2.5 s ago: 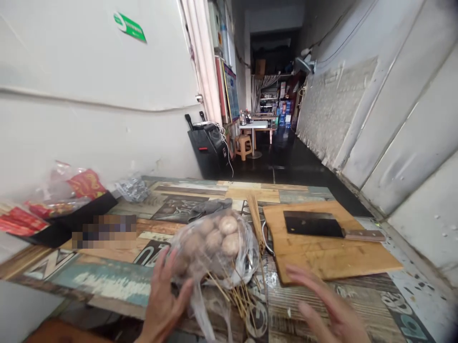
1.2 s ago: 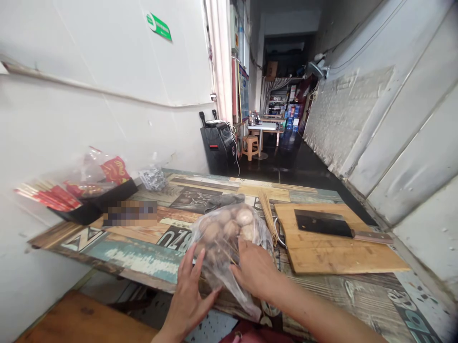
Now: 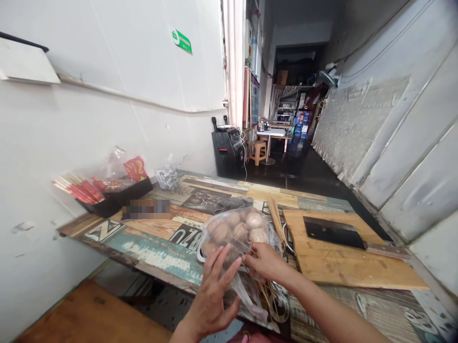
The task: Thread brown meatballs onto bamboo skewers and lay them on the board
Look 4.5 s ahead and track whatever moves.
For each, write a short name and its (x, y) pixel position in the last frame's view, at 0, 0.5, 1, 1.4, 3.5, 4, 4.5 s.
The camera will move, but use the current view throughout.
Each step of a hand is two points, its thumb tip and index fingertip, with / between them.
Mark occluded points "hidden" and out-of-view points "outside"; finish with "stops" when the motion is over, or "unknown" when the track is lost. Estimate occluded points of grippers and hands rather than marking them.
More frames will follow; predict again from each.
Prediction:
bunch of skewered brown meatballs: (240, 242) (241, 243) (252, 260) (285, 278) (339, 233) stops
bundle of bare bamboo skewers: (276, 219) (276, 219) (276, 219) (276, 219) (270, 203) (272, 198) (274, 191)
left hand: (233, 291)/(240, 262) (233, 292)/(242, 264) (238, 293)/(246, 264) (240, 293)/(247, 263) (277, 204)/(276, 203) unknown
right hand: (244, 256)/(248, 261) (247, 253)/(248, 262) (277, 291)/(276, 305) outside unknown

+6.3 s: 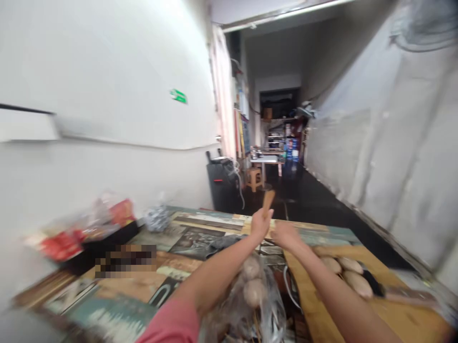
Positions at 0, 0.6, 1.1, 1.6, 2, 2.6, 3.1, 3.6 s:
bundle of bare bamboo skewers: (266, 212) (197, 213) (149, 242) (138, 252) (135, 247) (133, 247) (67, 219) outside
bunch of red-wrapped chopsticks: (57, 246) (57, 246) (57, 246) (57, 246) (57, 246) (57, 246) (56, 239) (78, 235)
left hand: (272, 210)/(270, 216) (207, 218)/(210, 214) (181, 247)/(184, 245) (180, 243)/(182, 249) (174, 241)/(178, 245) (175, 250)/(173, 250) (76, 240)/(48, 249) (75, 242)/(76, 238)
right hand: (274, 229)/(273, 222) (200, 206)/(205, 213) (157, 231)/(169, 222) (148, 219)/(151, 219) (147, 229)/(165, 219) (152, 235)/(157, 241) (118, 200)/(122, 203) (3, 206)/(14, 212)

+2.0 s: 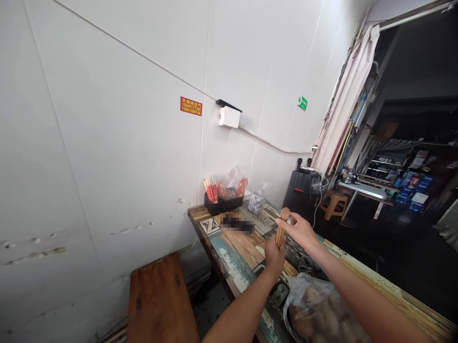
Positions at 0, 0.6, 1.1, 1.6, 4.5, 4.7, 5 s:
bundle of bare bamboo skewers: (281, 232) (281, 231) (261, 190) (215, 170) hidden hidden hidden
clear plastic bag of skewered meatballs: (321, 311) (321, 311) (321, 311) hidden hidden (296, 306) (300, 310)
bunch of red-wrapped chopsticks: (211, 191) (211, 191) (212, 189) (219, 191) hidden hidden (241, 208)
left hand: (284, 238)/(283, 243) (285, 247)/(279, 244) (220, 195)/(209, 193) (218, 196)/(218, 193) unknown
right hand: (279, 218)/(287, 216) (277, 224)/(279, 231) (268, 185)/(268, 188) (219, 164)/(219, 168) unknown

